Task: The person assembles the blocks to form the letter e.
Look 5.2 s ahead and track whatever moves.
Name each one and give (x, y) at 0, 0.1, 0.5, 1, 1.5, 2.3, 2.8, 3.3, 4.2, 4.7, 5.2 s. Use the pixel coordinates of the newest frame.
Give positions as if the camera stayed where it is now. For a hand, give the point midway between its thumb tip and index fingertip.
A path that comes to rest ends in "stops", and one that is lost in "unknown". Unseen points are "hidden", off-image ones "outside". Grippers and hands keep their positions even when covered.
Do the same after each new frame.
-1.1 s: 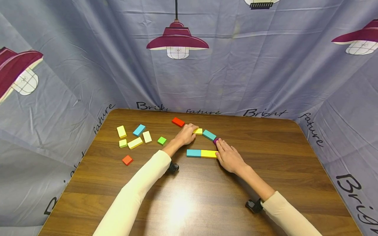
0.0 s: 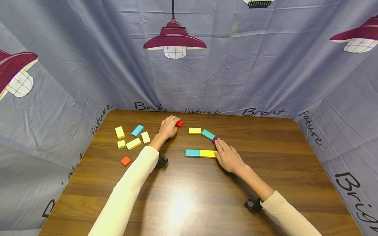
red rectangular block: (178, 123) (178, 123) (176, 126) (180, 133) (182, 133) stops
left hand: (181, 123) (182, 123) (181, 126) (184, 134) (185, 135) (187, 135) (187, 135) (184, 134) (144, 135) (147, 137) (148, 138)

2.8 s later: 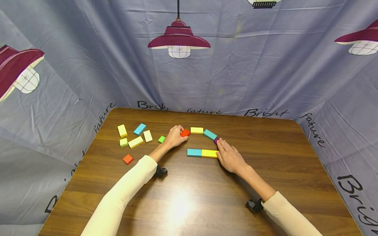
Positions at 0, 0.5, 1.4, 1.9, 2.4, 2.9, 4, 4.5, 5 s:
cream white rectangular block: (148, 136) (148, 136) (148, 136) (148, 136) (147, 136) (158, 135) (178, 148) stops
left hand: (189, 135) (186, 133) (146, 134) (149, 135) (150, 137) (161, 137) (181, 148) stops

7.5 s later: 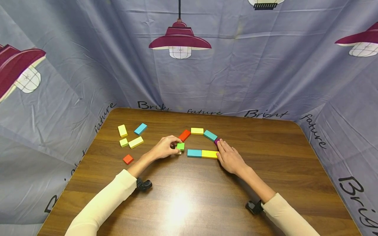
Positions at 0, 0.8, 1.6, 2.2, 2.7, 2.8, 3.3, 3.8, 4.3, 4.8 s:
left hand: (184, 148) (187, 151) (188, 151) (188, 151) (187, 152) (187, 153) (187, 153) (182, 149) (156, 143) (140, 139)

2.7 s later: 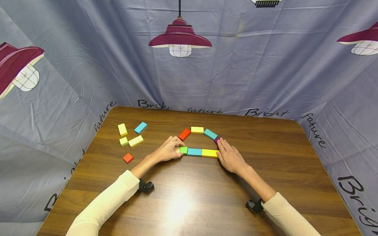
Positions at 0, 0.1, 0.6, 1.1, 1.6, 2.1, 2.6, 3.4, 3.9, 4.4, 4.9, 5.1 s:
pale yellow rectangular block: (135, 141) (135, 141) (135, 141) (135, 141) (135, 141) (135, 141) (136, 141) (146, 145) (159, 155) (164, 159) (164, 161) (166, 162)
left hand: (187, 152) (187, 152) (187, 152) (182, 148) (156, 142) (140, 138) (140, 142) (149, 145) (163, 155) (169, 160) (167, 162) (168, 163)

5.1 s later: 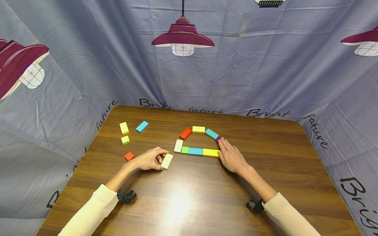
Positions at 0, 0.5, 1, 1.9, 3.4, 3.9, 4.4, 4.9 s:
pale yellow rectangular block: (167, 161) (173, 163) (176, 162) (178, 161) stops
left hand: (169, 162) (174, 164) (178, 164) (180, 163) (147, 126) (145, 125) (146, 127) (150, 130)

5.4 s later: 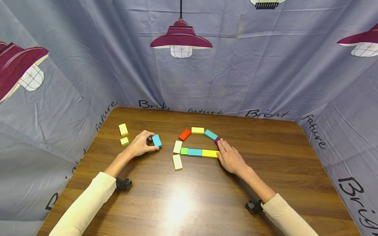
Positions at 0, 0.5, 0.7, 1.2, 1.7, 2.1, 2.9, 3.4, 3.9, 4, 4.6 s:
light blue rectangular block: (157, 141) (167, 152) (171, 158) (179, 172) (183, 180) (183, 180) (184, 179) stops
left hand: (160, 142) (171, 154) (175, 160) (182, 174) (186, 182) (186, 183) (186, 181) stops

